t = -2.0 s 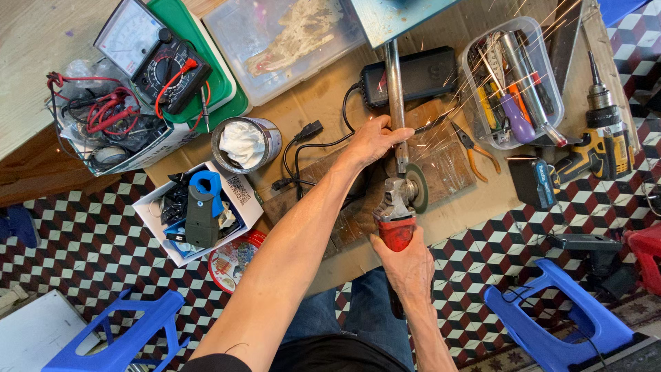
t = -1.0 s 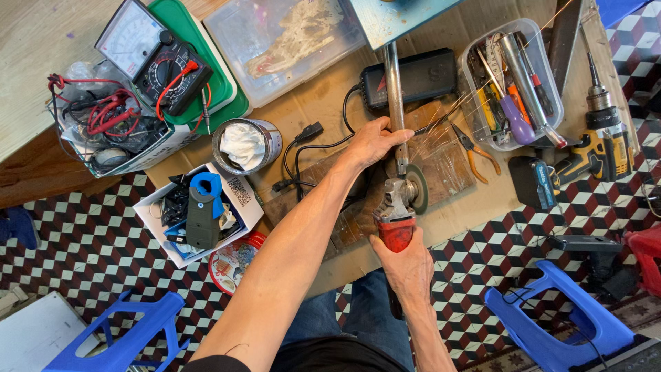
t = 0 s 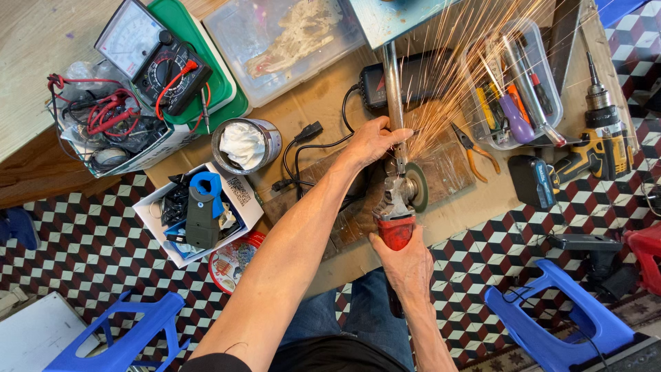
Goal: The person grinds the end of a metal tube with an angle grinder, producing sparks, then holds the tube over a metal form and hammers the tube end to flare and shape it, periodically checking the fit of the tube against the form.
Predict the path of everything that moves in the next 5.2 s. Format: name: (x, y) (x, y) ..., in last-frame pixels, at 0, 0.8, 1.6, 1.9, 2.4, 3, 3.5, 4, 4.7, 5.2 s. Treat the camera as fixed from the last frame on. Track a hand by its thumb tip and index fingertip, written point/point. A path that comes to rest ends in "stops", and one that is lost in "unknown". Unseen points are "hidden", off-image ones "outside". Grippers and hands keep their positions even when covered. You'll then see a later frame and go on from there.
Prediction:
red and black angle grinder: (396, 234) (398, 239) (403, 251) (402, 249) (399, 241) (410, 249) (435, 263) (447, 264) (507, 268) (584, 312)
long metal tube: (395, 103) (394, 103) (395, 104) (394, 103) (395, 104) (393, 104) (393, 103) (391, 104) (363, 125) (363, 125)
left hand: (414, 131)/(401, 135) (415, 130)/(402, 134) (414, 131)/(401, 135) (414, 130)/(400, 135) (415, 130)/(399, 136) (413, 129)/(397, 136) (410, 129)/(398, 132) (409, 132)/(396, 133) (379, 224)/(389, 196) outside/(484, 333)
right hand: (373, 237)/(402, 232) (375, 242)/(405, 239) (382, 253)/(407, 250) (380, 251)/(405, 247) (377, 243)/(404, 239) (386, 250)/(411, 244) (410, 257)/(435, 252) (420, 261)/(440, 253) (496, 252)/(496, 244) (605, 288)/(576, 270)

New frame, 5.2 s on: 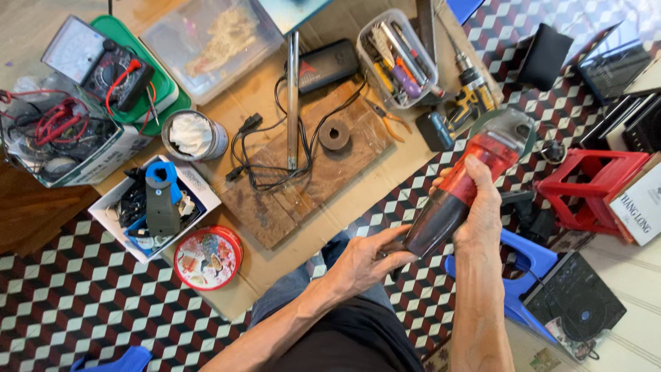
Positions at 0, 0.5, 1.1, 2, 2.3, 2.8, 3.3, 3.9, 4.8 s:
red and black angle grinder: (467, 184) (508, 180) (566, 129) (565, 18) (496, 4) outside outside outside outside
left hand: (409, 263)/(412, 228) (450, 263)/(450, 224) (554, 225)/(532, 183) (569, 83)/(536, 89) (501, 72)/(485, 75) (485, 81)/(479, 83) (480, 83)/(467, 84) (506, 67)/(499, 65) (367, 192)/(359, 187)
right hand: (473, 161)/(460, 163) (516, 159)/(498, 159) (569, 106)/(552, 109) (556, 28)/(560, 27) (497, 16)/outside outside outside outside (424, 67)/(431, 70)

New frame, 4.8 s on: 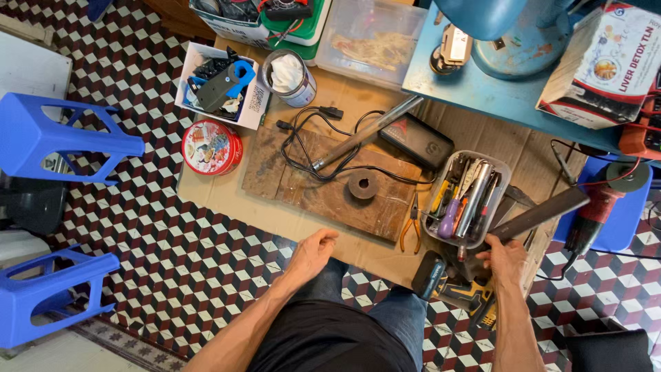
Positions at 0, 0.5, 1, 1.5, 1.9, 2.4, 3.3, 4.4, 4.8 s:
long metal tube: (367, 133) (367, 133) (373, 126) (368, 127) (274, 121) (316, 182) (307, 183) (310, 182) (313, 183)
hammer with dark wooden handle: (522, 224) (553, 291) (466, 321) (455, 348) (426, 314) (371, 254) (347, 223) (374, 221) (378, 222)
left hand: (331, 242)/(334, 233) (308, 166)/(304, 161) (362, 145)/(353, 122) (350, 144)/(343, 130) (300, 141)/(288, 130) (322, 168)/(326, 173) (314, 192)/(324, 177) (326, 191)/(335, 174) (325, 192)/(334, 175)
right hand: (484, 229)/(488, 237) (504, 276)/(506, 283) (445, 306)/(459, 297) (474, 335)/(453, 313) (418, 320)/(433, 296) (358, 256)/(358, 265) (339, 231)/(350, 227) (368, 213)/(371, 211) (370, 215)/(390, 215)

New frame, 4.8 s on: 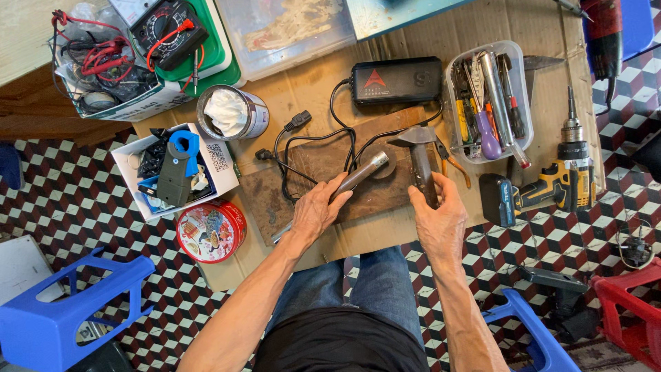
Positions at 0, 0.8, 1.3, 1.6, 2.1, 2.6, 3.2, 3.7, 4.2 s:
hammer with dark wooden handle: (427, 191) (421, 191) (412, 195) (408, 192) (421, 194) (407, 189) (410, 190) (412, 185) (422, 193)
left hand: (348, 196)/(343, 173) (349, 191)/(346, 169) (350, 193)/(346, 171) (352, 190)/(347, 171) (350, 184)/(349, 177) (347, 183)/(348, 186) (352, 187)/(347, 175) (354, 189)/(348, 178) (354, 186)/(353, 187)
right hand: (413, 189)/(430, 175) (407, 185)/(419, 176) (399, 193)/(413, 195) (396, 191)/(408, 191) (407, 186)/(418, 187) (394, 186)/(406, 189) (399, 185)/(413, 187) (399, 186)/(412, 192) (408, 189)/(423, 188)

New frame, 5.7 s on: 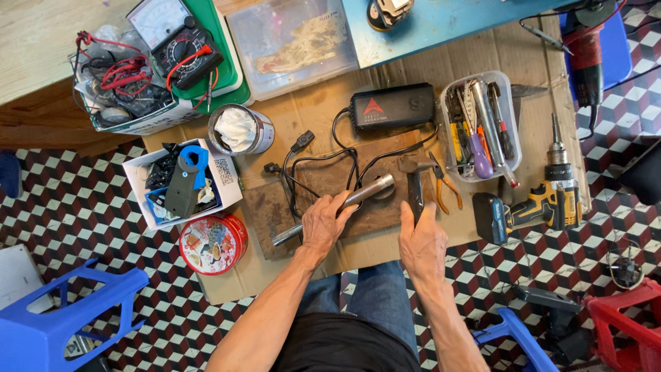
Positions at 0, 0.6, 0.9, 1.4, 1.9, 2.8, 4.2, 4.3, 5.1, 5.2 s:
long metal tube: (333, 210) (340, 211) (339, 206) (321, 223) (316, 226) (334, 208) (344, 208) stops
hammer with dark wooden handle: (417, 207) (415, 215) (423, 223) (418, 233) (415, 236) (430, 208) (419, 212) (421, 210) (408, 205) (413, 200)
left hand: (355, 208)/(348, 193) (353, 206)/(349, 200) (348, 208)/(343, 204) (329, 236)/(326, 213) (327, 236)/(321, 213) (360, 202)/(355, 186) (355, 196)/(352, 203) (359, 196)/(355, 206) (358, 191)/(353, 213) (358, 192)/(353, 212)
right hand: (406, 206)/(416, 212) (402, 214)/(412, 214) (411, 220)/(421, 225) (407, 239)/(428, 229) (404, 242)/(423, 234) (417, 205)/(425, 202) (408, 208)/(417, 213) (412, 207)/(420, 212) (399, 199)/(411, 203) (401, 196)/(413, 200)

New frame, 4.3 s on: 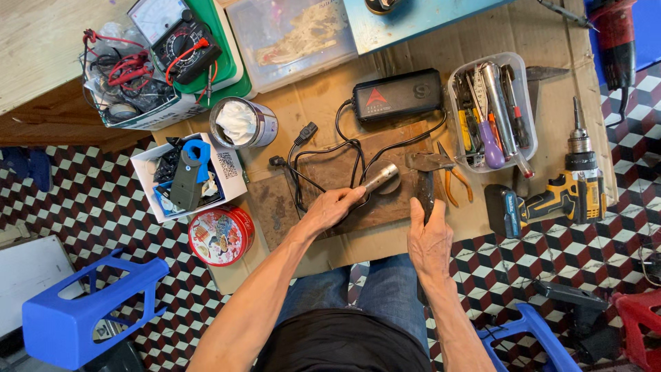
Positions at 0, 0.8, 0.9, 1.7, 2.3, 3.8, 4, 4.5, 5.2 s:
long metal tube: (351, 203) (348, 198) (348, 198) (340, 205) (350, 203) (315, 244) (312, 249) (333, 209) (334, 208)
hammer with dark wooden handle: (426, 205) (412, 199) (418, 194) (424, 208) (438, 207) (422, 237) (421, 240) (435, 221) (422, 210)
left hand: (362, 190)/(360, 200) (361, 185)/(358, 207) (361, 186)/(357, 206) (367, 199)/(350, 199) (362, 193)/(359, 202) (325, 256)/(322, 233) (322, 263)/(321, 238) (361, 205)/(353, 197) (360, 203)/(354, 194)
right hand: (416, 201)/(425, 206) (403, 193)/(416, 197) (404, 190)/(417, 194) (410, 202)/(423, 206) (422, 207)/(430, 212) (411, 243)/(422, 236) (411, 246)/(419, 243) (424, 221)/(432, 215) (414, 208)/(425, 203)

